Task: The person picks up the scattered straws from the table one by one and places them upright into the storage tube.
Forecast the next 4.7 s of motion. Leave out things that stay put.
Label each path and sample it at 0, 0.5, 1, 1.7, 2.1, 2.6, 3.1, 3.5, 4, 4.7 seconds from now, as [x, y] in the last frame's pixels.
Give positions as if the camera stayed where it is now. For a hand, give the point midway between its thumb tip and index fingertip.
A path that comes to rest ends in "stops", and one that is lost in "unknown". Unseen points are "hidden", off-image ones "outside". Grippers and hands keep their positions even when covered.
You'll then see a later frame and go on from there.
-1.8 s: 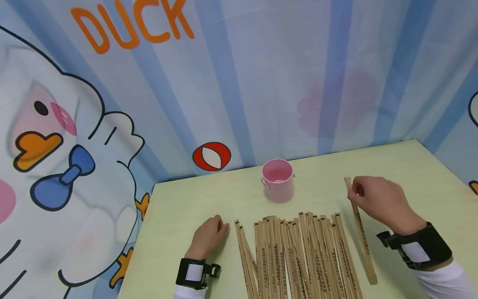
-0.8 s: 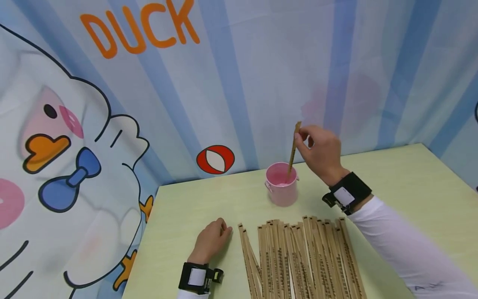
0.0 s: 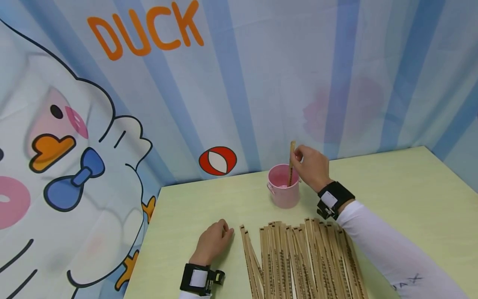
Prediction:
paper-wrapped straw: [248, 263] [248, 263] [248, 263] [248, 263] [248, 263] [249, 264] [247, 266] [236, 247] [235, 174] [260, 150]
left hand: [231, 226] [231, 226] [232, 226] [235, 232] [241, 239] [241, 238] [239, 238] [228, 219] [227, 160] [252, 143]
right hand: [289, 155] [305, 162] [349, 200] [355, 214] stops

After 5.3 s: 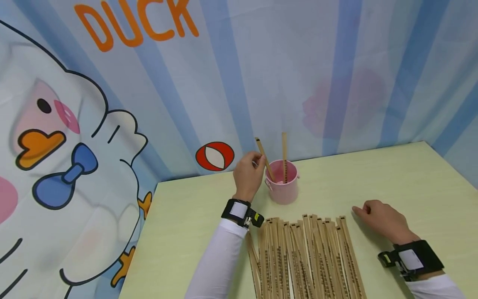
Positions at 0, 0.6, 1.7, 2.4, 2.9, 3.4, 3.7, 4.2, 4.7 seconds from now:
paper-wrapped straw: [267, 162] [276, 155] stops
paper-wrapped straw: [353, 257] [353, 257] [353, 257] [353, 257] [353, 257] [354, 257] [354, 256] [354, 254] [350, 220]
left hand: [262, 157] [258, 159] [229, 223] stops

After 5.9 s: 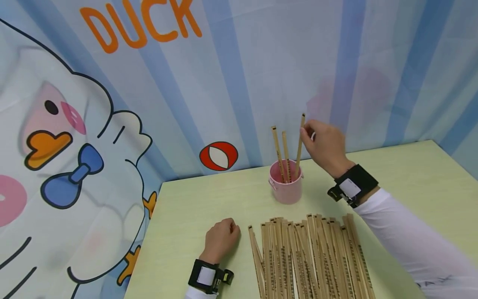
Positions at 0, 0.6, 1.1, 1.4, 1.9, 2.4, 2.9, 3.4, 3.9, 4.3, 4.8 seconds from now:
paper-wrapped straw: [300, 145] [294, 158] [291, 155] stops
left hand: [235, 224] [235, 224] [235, 224] [236, 225] [235, 225] [235, 225] [236, 227] [248, 235] [249, 236] [248, 236] [247, 232]
right hand: [297, 133] [291, 148] [295, 149] [315, 158] [350, 191] [365, 213] stops

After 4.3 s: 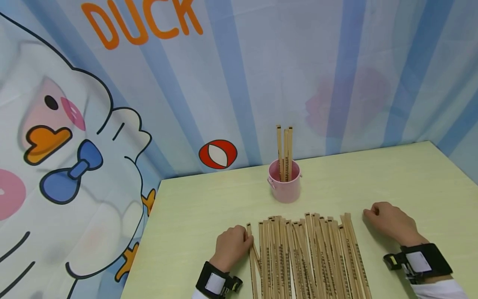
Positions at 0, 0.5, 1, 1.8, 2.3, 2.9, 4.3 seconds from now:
paper-wrapped straw: [252, 263] [252, 259] [242, 245] [245, 154] [254, 152] [257, 145] [269, 156]
left hand: [247, 234] [246, 230] [235, 209] [233, 139] [246, 138] [246, 130] [252, 158]

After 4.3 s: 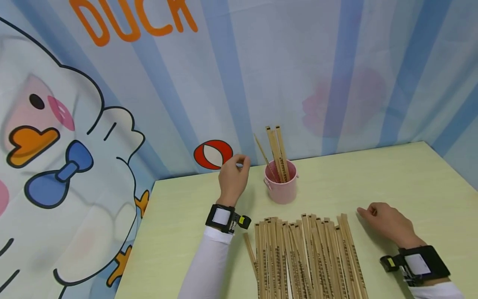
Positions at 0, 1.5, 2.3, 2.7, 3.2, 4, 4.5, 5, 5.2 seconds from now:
paper-wrapped straw: [355, 255] [355, 255] [356, 256] [357, 255] [362, 246] [330, 138] [295, 133] [291, 148] [291, 152]
left hand: [248, 159] [224, 230] stops
right hand: [354, 211] [352, 213] [344, 227] [345, 227] [354, 207] [333, 119] [296, 117] [287, 136] [286, 141]

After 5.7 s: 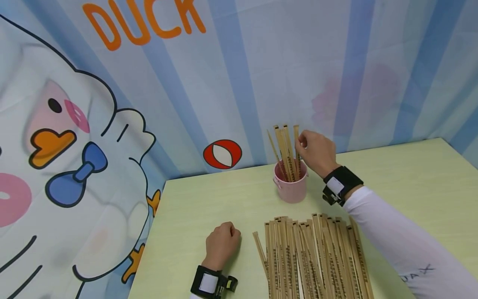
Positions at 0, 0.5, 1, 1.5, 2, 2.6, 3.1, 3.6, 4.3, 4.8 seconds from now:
paper-wrapped straw: [265, 267] [265, 267] [265, 267] [265, 267] [265, 267] [265, 267] [258, 269] [251, 258] [244, 186] [250, 144]
left hand: [234, 229] [234, 229] [234, 229] [234, 229] [234, 229] [253, 237] [250, 240] [242, 227] [229, 167] [236, 134]
right hand: [294, 143] [299, 143] [335, 165] [365, 203] [369, 214] stops

